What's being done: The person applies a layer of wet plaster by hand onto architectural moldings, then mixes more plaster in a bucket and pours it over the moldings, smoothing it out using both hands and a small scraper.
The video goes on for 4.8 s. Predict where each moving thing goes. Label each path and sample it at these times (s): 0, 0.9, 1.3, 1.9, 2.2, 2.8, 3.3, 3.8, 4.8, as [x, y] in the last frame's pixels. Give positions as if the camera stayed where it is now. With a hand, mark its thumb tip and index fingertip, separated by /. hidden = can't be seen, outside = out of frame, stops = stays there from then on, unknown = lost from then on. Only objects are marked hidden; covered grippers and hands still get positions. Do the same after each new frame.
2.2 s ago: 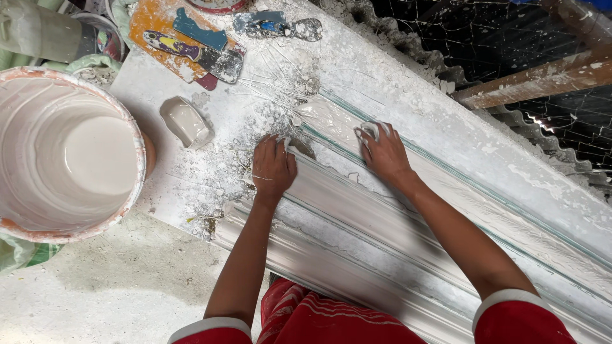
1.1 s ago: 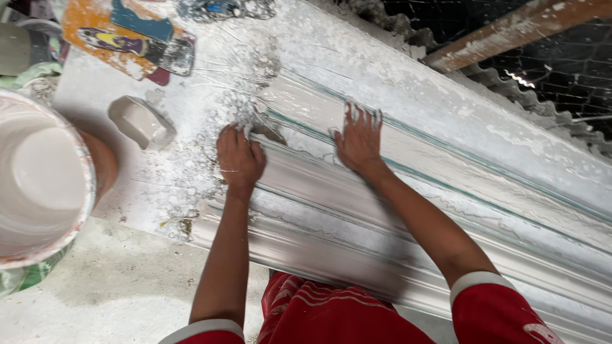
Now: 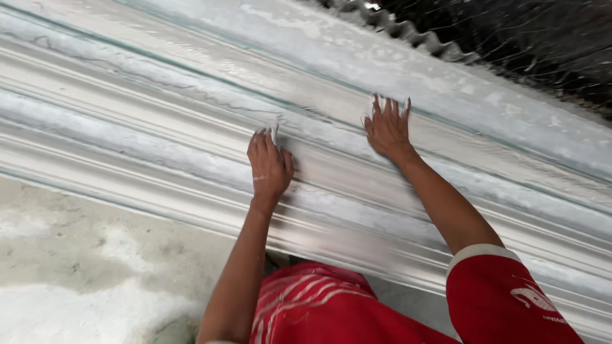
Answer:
left hand: [284, 155]/[272, 135] [516, 234]/[505, 219] [555, 228]/[550, 217] [556, 230]/[552, 220] [554, 228]/[546, 218] [406, 180]/[392, 167] [372, 188]/[365, 180] [121, 114]/[96, 100] outside
right hand: [367, 122]/[375, 101] [580, 200]/[585, 179] outside outside [609, 219]/[601, 199] [453, 166]/[442, 144] [309, 117]/[295, 92] [170, 71]/[151, 45] outside

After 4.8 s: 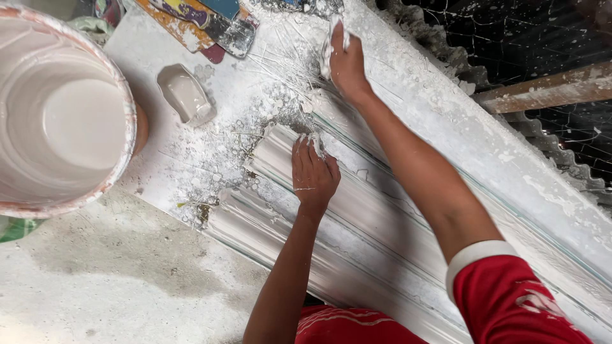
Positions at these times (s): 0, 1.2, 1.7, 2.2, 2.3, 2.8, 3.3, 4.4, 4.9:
left hand: [323, 159]/[313, 147] [328, 159]/[322, 144] [322, 156]/[314, 142] [325, 156]/[324, 150] [323, 155]/[319, 147] [325, 152]/[328, 153] [319, 153]/[317, 146] [318, 151]/[311, 143] [316, 156]/[308, 143]
right hand: [341, 27]/[346, 37] [488, 255]/[499, 246] [490, 251]/[497, 235] [499, 236]/[504, 228] [497, 236]/[502, 229] [503, 229]/[505, 227] [495, 230]/[501, 222] [501, 226]/[499, 226] [562, 217]/[568, 228]

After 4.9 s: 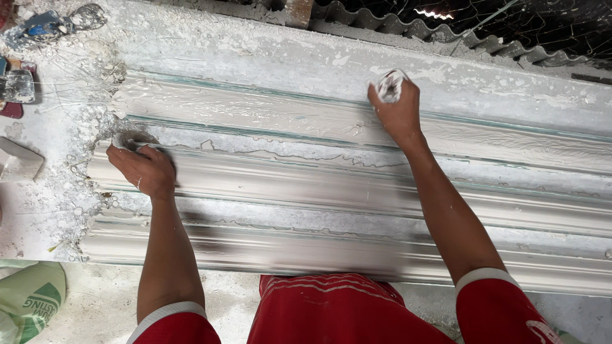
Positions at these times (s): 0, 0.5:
right hand: [371, 90]/[381, 98] [376, 121]/[376, 106]

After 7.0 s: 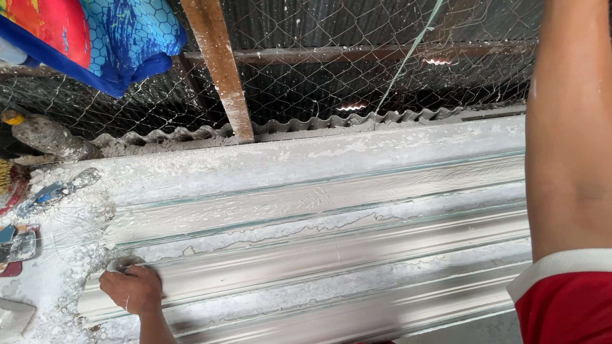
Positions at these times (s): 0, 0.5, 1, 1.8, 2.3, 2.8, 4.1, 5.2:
thin white fiber strands: hidden hidden hidden hidden [57, 247] [72, 237] [94, 230] [130, 226]
left hand: [128, 282]/[121, 281] [128, 281]/[122, 281] [126, 283]/[123, 283] [132, 275]/[109, 275] [118, 275]/[122, 269] [72, 244]/[72, 237] [76, 245]/[68, 241] [110, 262]/[114, 251]

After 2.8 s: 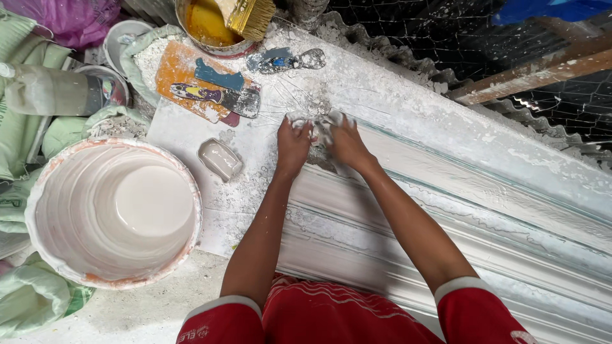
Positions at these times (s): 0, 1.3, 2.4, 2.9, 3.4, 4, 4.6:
thin white fiber strands: [308, 118] [331, 123] [341, 129] [363, 137] hidden hidden hidden
left hand: [311, 127]/[307, 118] [295, 123]/[289, 114] [318, 154]/[323, 146] [340, 155]/[335, 132] [394, 180]/[393, 158] [339, 151]/[333, 132] [342, 153]/[333, 131]
right hand: [326, 148]/[328, 135] [335, 128]/[335, 120] [342, 136]/[345, 136] [367, 150]/[372, 147] [441, 165]/[439, 172] [351, 125]/[341, 111] [368, 153]/[366, 144]

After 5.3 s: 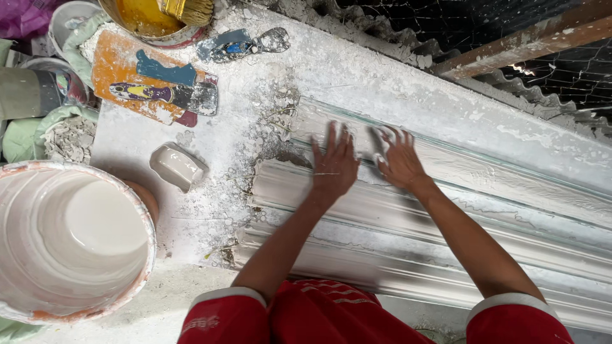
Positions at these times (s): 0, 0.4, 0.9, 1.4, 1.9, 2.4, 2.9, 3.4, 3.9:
left hand: [359, 161]/[348, 139] [306, 144]/[302, 127] [294, 148]/[292, 130] [316, 175]/[311, 155] [310, 174]/[304, 156] [307, 173]/[294, 155] stops
right hand: [375, 164]/[378, 143] [297, 130]/[297, 110] [298, 137]/[306, 116] [353, 159]/[365, 134] [454, 190]/[463, 179] [331, 158]/[321, 129] [307, 72]/[310, 74] [311, 135]/[305, 116] [303, 148]/[308, 131]

